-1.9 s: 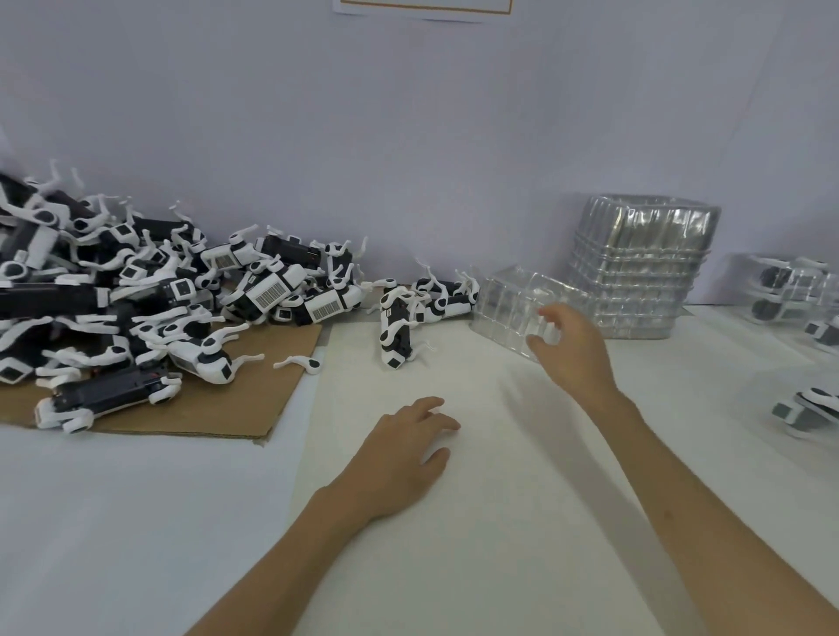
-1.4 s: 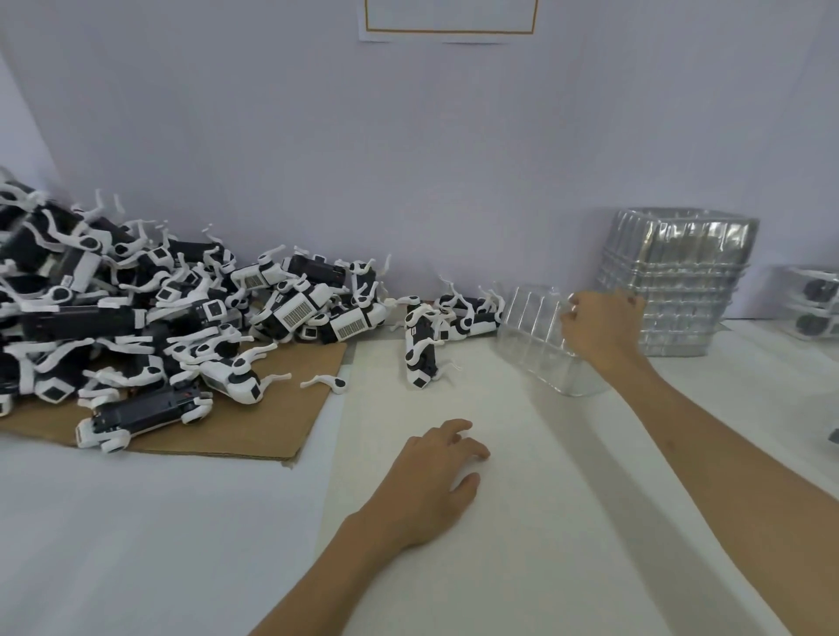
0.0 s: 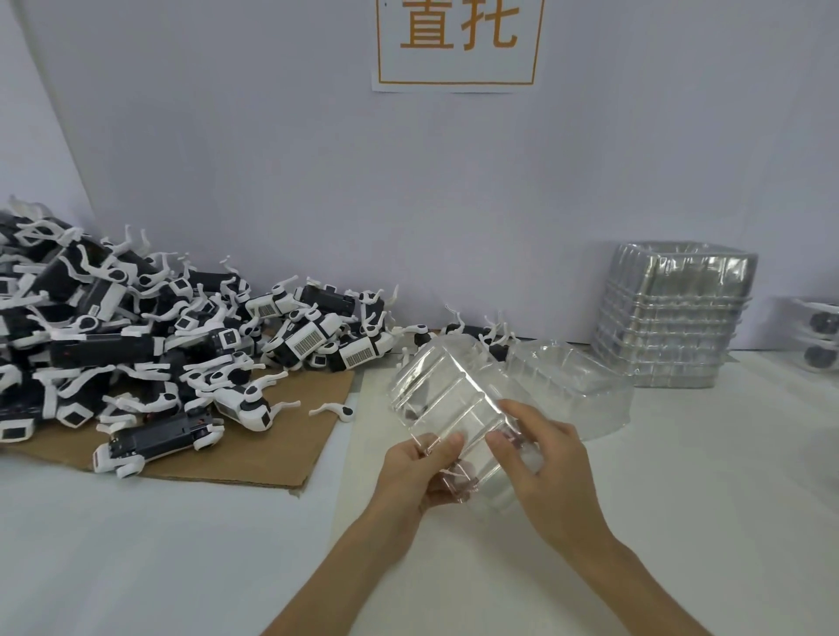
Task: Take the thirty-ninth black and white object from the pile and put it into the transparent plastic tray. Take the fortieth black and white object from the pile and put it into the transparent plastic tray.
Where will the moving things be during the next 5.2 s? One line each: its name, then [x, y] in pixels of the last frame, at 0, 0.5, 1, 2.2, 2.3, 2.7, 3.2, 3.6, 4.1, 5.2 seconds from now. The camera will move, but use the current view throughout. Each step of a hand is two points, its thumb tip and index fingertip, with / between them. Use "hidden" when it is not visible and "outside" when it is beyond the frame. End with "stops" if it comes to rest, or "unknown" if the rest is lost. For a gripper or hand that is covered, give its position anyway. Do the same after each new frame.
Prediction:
clear plastic tray: [459, 413] [464, 415] [487, 433] [456, 426] [457, 426] [470, 424] [453, 422] [473, 443] [479, 441] [471, 430]
clear plastic tray: hidden [493, 383] [566, 345] [561, 389] [561, 389] [561, 389] [561, 389] [561, 389] hidden hidden
clear plastic tray: hidden hidden hidden hidden hidden [480, 420] [550, 328] [561, 369] stops
left hand: [472, 433]/[462, 455] [458, 436]/[466, 445] [451, 435]/[459, 451] [457, 437]/[468, 446] [462, 435]/[471, 449] [462, 431]/[473, 439] [445, 439]/[448, 449] [439, 442]/[441, 447] [438, 446]/[445, 442] [418, 456]/[422, 410]
right hand: [489, 439]/[490, 402] [517, 410]/[519, 384] [559, 346]/[560, 330] [472, 419]/[492, 437] [478, 411]/[490, 430] [490, 394]/[489, 407] [593, 306]/[585, 329] [550, 327]/[566, 333] [536, 329]/[553, 302] [520, 409]/[524, 379]

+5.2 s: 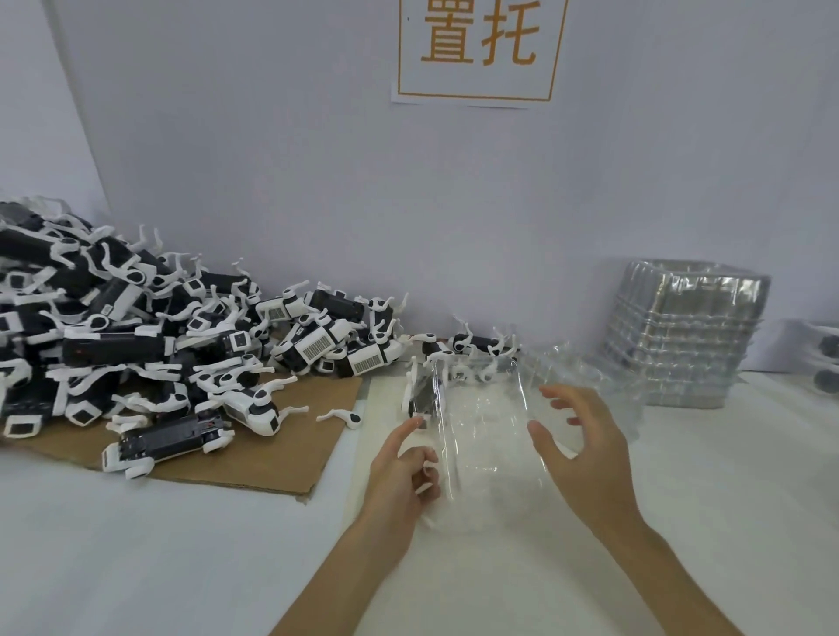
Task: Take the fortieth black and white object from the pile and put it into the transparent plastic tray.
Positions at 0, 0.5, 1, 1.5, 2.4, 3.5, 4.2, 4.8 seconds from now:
clear plastic tray: [482, 443] [492, 474] [484, 494] [481, 516] [515, 541] [513, 528] stops
black and white robot dog toy: [423, 393] [423, 393] [423, 393] [421, 392] [388, 398] [565, 399] [514, 477] [516, 479]
left hand: [427, 468]/[432, 421] [458, 461]/[463, 436] [433, 415]/[428, 413] [431, 470]/[437, 434] [425, 402]/[415, 390] [456, 453]/[464, 454] [443, 444]/[464, 445] [460, 450]/[457, 453]
right hand: [533, 423]/[538, 394] [514, 475]/[506, 482] [480, 383]/[477, 391] [435, 397]/[437, 395] [396, 343]/[381, 339] [576, 399]/[563, 390] [518, 472]/[508, 447] [511, 478]/[513, 456]

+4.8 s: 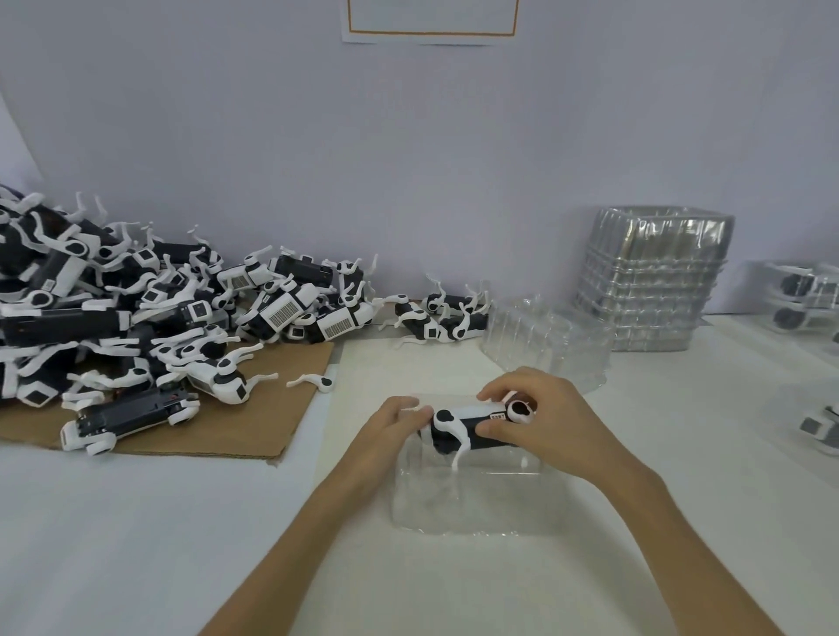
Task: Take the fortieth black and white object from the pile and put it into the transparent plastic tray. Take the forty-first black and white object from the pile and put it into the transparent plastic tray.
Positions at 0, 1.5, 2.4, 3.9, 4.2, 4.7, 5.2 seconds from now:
clear plastic tray: [478, 472] [467, 404] [456, 402] [472, 447] [500, 452] [695, 463] [791, 450]
black and white robot dog toy: [480, 426] [465, 392] [456, 389] [473, 421] [494, 424] [687, 451] [800, 441]
left hand: [426, 403]/[427, 407] [438, 397]/[403, 359] [441, 409]/[386, 347] [417, 400]/[409, 394] [421, 403]/[423, 407] [443, 418]/[467, 434] [450, 424]/[471, 442]
right hand: [477, 426]/[478, 405] [501, 391]/[515, 349] [490, 406]/[512, 347] [456, 412]/[441, 383] [442, 426]/[463, 444] [581, 442]/[541, 412] [764, 463]/[714, 430]

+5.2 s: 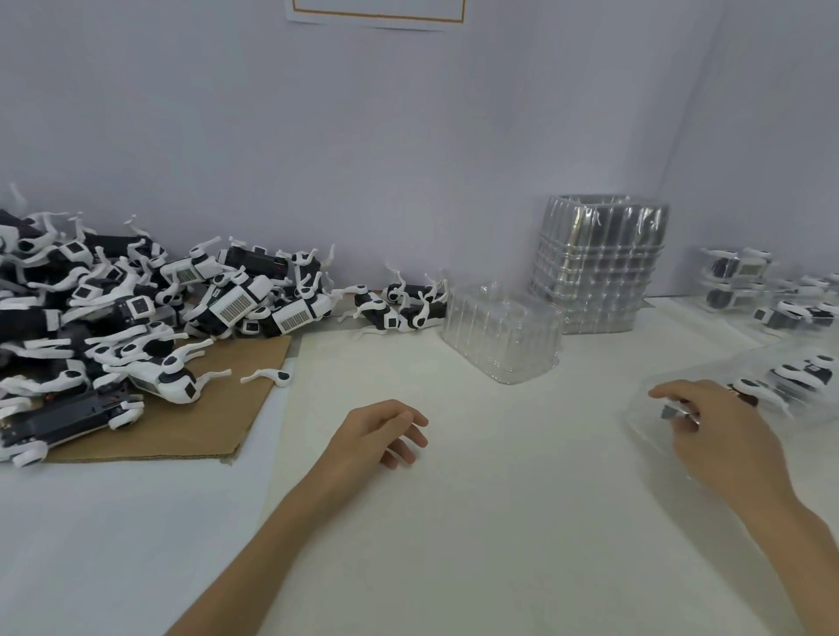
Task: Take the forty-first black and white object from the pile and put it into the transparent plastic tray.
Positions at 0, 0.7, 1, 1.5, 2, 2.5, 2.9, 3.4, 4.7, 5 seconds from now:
clear plastic tray: [708, 413] [721, 395] stops
black and white robot dog toy: [714, 404] [728, 388] stops
clear plastic tray: hidden hidden [493, 332] [498, 286] [385, 316] [381, 346] [378, 357] [366, 374] [365, 362] [361, 366]
clear plastic tray: hidden hidden hidden hidden hidden hidden [392, 330] [499, 251] [499, 335] [499, 335]
left hand: [407, 410]/[428, 426] [404, 415]/[426, 431] [401, 419]/[422, 432] [401, 421]/[423, 432] [380, 369]/[394, 365] [373, 377]/[380, 380] [359, 369]/[371, 377] [321, 367]/[336, 376] [373, 382]/[391, 378] [378, 377]/[367, 398]
right hand: [692, 428]/[651, 401] [573, 363]/[574, 338] [489, 339]/[500, 316] [509, 290]/[509, 270] [422, 350]/[429, 324] [412, 377]/[414, 340] [429, 359]/[431, 326] [516, 292]/[519, 257] [390, 373]/[400, 376] [396, 367]/[397, 368]

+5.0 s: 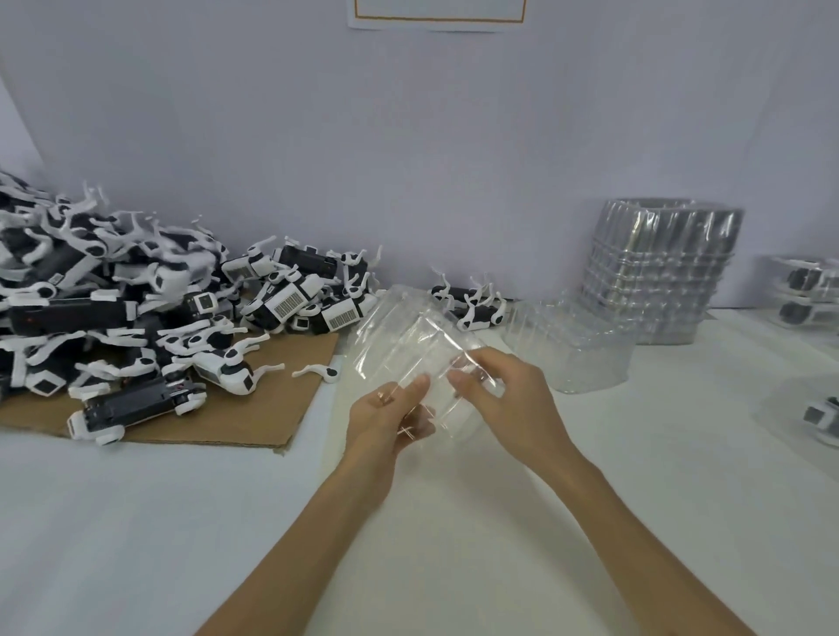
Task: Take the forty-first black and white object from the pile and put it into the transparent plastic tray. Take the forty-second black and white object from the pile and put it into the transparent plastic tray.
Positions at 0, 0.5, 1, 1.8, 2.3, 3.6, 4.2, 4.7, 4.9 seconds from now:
clear plastic tray: [413, 367] [431, 402] [445, 405] [461, 359] [437, 442] [437, 430] [446, 433] [456, 443] [470, 460]
black and white robot dog toy: [481, 313] [481, 313] [481, 313] [481, 313] [481, 313] [457, 318] [450, 282] [493, 332] [496, 344]
clear plastic tray: [435, 357] [585, 249] [566, 336] [573, 335] stops
left hand: [431, 380]/[417, 400] [396, 371]/[396, 393] [390, 400]/[400, 385] [447, 383]/[418, 360] [375, 380]/[402, 382] [384, 391]/[378, 370] [389, 390]/[382, 371] [395, 396]/[392, 377] [411, 403]/[411, 383]
right hand: [449, 370]/[450, 372] [568, 280]/[587, 261] [535, 312]/[532, 298] [497, 370]/[514, 335] [472, 390]/[456, 381] [480, 339]/[460, 306] [468, 271]/[461, 275] [479, 330]/[478, 329] [487, 359]/[484, 325]

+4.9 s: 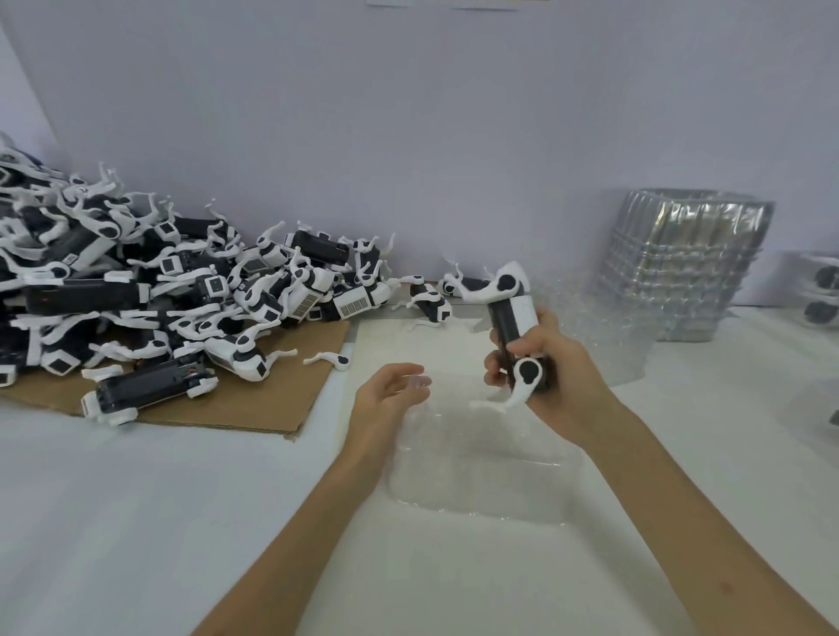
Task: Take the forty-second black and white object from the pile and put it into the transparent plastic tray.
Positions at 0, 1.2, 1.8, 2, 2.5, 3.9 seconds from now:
clear plastic tray: [482, 452] [470, 440] [456, 422] [447, 393] [442, 368] [452, 402]
black and white robot dog toy: [518, 334] [468, 399] [461, 397] [448, 373] [445, 356] [457, 387]
left hand: [424, 393]/[424, 372] [409, 382]/[409, 362] [414, 376]/[398, 356] [393, 358]/[377, 329] [421, 374]/[371, 308] [417, 377]/[421, 368]
right hand: [505, 351]/[502, 315] [482, 390]/[456, 368] [502, 342]/[501, 329] [494, 348]/[493, 357] [486, 360]/[487, 331] [452, 377]/[462, 319]

